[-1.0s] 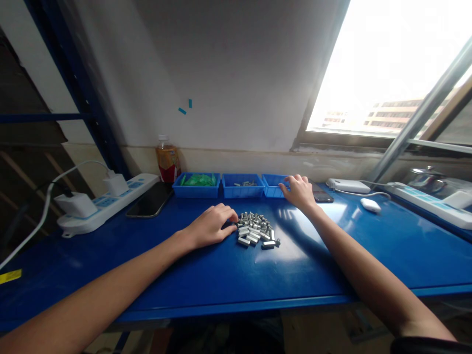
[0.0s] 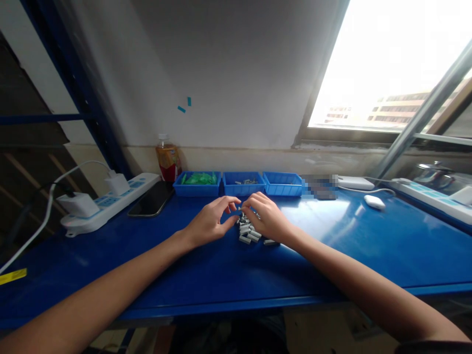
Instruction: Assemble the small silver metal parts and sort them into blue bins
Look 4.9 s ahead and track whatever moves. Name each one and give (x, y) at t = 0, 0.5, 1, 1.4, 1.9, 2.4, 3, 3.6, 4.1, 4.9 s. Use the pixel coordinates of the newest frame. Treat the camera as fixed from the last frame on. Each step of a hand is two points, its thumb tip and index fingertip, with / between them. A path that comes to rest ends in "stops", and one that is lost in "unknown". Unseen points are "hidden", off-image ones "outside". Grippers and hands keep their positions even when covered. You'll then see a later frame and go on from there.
left hand: (239, 216)/(241, 205) (238, 208)/(238, 216) (240, 215)/(239, 211) (239, 209)/(241, 216) (238, 219)/(232, 219) (240, 210)/(235, 221) (237, 212)/(235, 213) (240, 217)/(239, 206) (238, 209)/(235, 218) (237, 227)/(240, 228)
right hand: (243, 209)/(242, 213) (240, 214)/(237, 209) (242, 208)/(244, 218) (243, 210)/(240, 209) (262, 192)/(263, 187) (240, 217)/(238, 214) (241, 211)/(240, 216) (242, 209)/(241, 213) (239, 216)/(236, 213) (254, 198)/(255, 193)

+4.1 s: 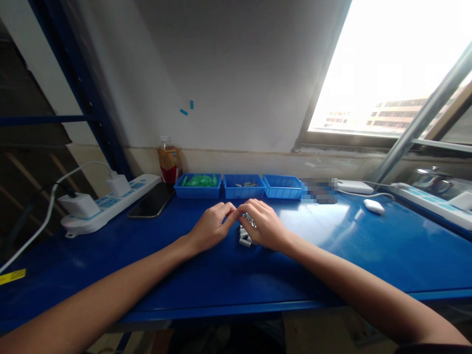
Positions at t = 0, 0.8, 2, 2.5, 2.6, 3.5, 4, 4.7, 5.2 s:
small silver metal part: hidden hidden (237, 213) (269, 179) hidden hidden hidden hidden hidden
left hand: (239, 212)/(236, 221) (238, 230)/(241, 231) (238, 215)/(237, 218) (232, 221)/(242, 220) (232, 221)/(242, 222) (235, 225)/(238, 222) (237, 228)/(240, 223) (239, 217)/(241, 209) (239, 216)/(238, 212)
right hand: (240, 219)/(237, 216) (255, 201)/(256, 196) (240, 216)/(240, 214) (271, 183)/(269, 182) (279, 179)/(282, 173) (244, 217)/(241, 214) (243, 218)/(240, 217) (244, 213)/(243, 214) (249, 212)/(240, 215)

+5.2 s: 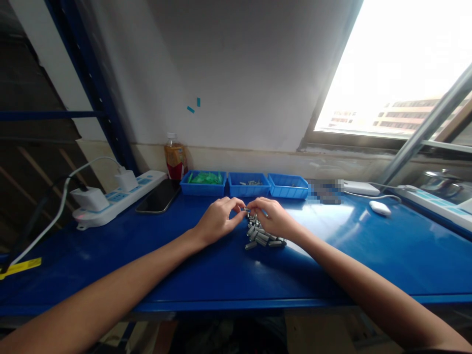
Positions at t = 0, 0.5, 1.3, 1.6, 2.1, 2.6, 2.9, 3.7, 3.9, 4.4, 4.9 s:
small silver metal part: (246, 209) (246, 206) (262, 190) hidden hidden hidden hidden hidden hidden hidden hidden
small silver metal part: hidden hidden hidden hidden (243, 213) (245, 208) (245, 210) (246, 210) (245, 205) (247, 204) (246, 208)
left hand: (245, 214)/(244, 210) (245, 211)/(246, 204) (248, 219)/(252, 216) (247, 225)/(247, 224) (240, 215)/(241, 215) (245, 214)/(248, 207) (245, 214)/(245, 211) (246, 215)/(245, 216) (245, 210)/(245, 217) (246, 215)/(247, 204) (247, 208)/(246, 218)
right hand: (254, 210)/(246, 212) (251, 208)/(249, 211) (264, 192)/(261, 193) (279, 182)/(280, 178) (245, 218)/(246, 221) (249, 212)/(250, 217) (248, 210)/(247, 214) (250, 207)/(250, 214) (251, 212)/(245, 205) (250, 207)/(249, 213) (248, 214)/(244, 213)

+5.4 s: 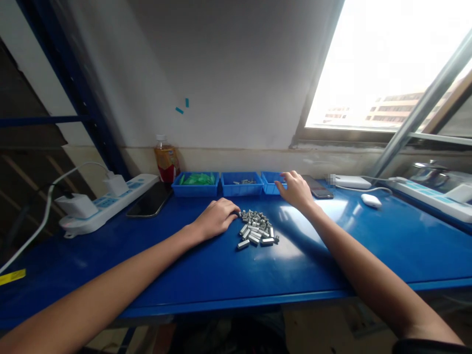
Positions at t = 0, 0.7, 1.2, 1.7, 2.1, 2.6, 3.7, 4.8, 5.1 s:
left hand: (238, 216)/(242, 214) (240, 205)/(243, 214) (238, 214)/(239, 208) (237, 207)/(238, 217) (241, 217)/(247, 210) (239, 211)/(233, 212) (238, 222)/(239, 220) (239, 220)/(240, 212) (236, 210)/(236, 213)
right hand: (277, 180)/(280, 175) (241, 213)/(238, 211) (239, 209)/(241, 215) (240, 213)/(237, 212) (270, 179)/(273, 174) (242, 214)/(234, 208) (238, 218)/(238, 217) (239, 211)/(244, 214) (238, 212)/(237, 208)

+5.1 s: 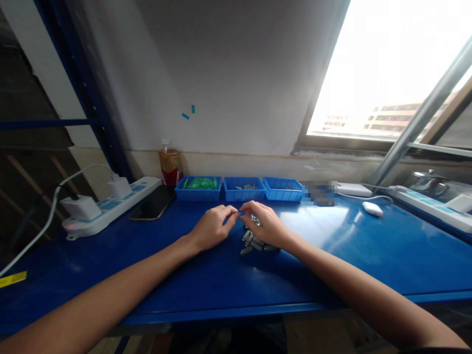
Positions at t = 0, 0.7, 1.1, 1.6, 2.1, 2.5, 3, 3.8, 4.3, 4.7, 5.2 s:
long silver metal standoff: (246, 251) (246, 251) (246, 251) (246, 243) (241, 240) (238, 225) (238, 215) (246, 190) hidden hidden hidden
long silver metal standoff: hidden hidden hidden hidden hidden (244, 236) (244, 236) (244, 236) (245, 235) (244, 230) (241, 211)
left hand: (239, 216)/(239, 219) (241, 217)/(239, 215) (240, 214)/(239, 228) (246, 244)/(244, 242) (239, 245)/(236, 238) (235, 225)/(232, 228) (236, 218)/(237, 216) (243, 227)/(240, 218) (242, 237)/(242, 232) (244, 232)/(239, 232) (241, 222)/(242, 209)
right hand: (242, 218)/(241, 214) (241, 216)/(243, 220) (243, 218)/(242, 218) (278, 189)/(280, 184) (262, 205)/(251, 204) (256, 212)/(244, 210) (241, 217)/(241, 219) (250, 194)/(249, 194) (246, 215)/(246, 215) (244, 224)/(244, 224) (244, 212)/(244, 219)

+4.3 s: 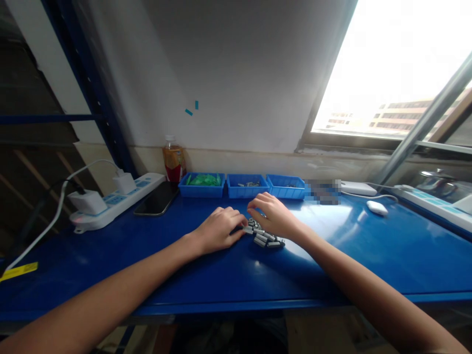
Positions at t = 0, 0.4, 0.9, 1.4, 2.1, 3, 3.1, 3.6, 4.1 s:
long silver metal standoff: (248, 231) (248, 226) (245, 207) (242, 211) (242, 212) (242, 209) (245, 201) hidden hidden
left hand: (245, 233)/(245, 229) (247, 228)/(242, 228) (244, 218)/(245, 205) (240, 209)/(240, 219) (239, 207)/(237, 217) (239, 207)/(240, 219) (243, 209)/(246, 215) (246, 230)/(247, 229) (242, 229)/(245, 230)
right hand: (249, 211)/(249, 212) (247, 221)/(247, 221) (248, 209)/(248, 216) (245, 214)/(243, 212) (243, 219)/(240, 209) (247, 213)/(243, 210) (250, 201)/(248, 200) (254, 202)/(254, 195) (246, 213)/(244, 208)

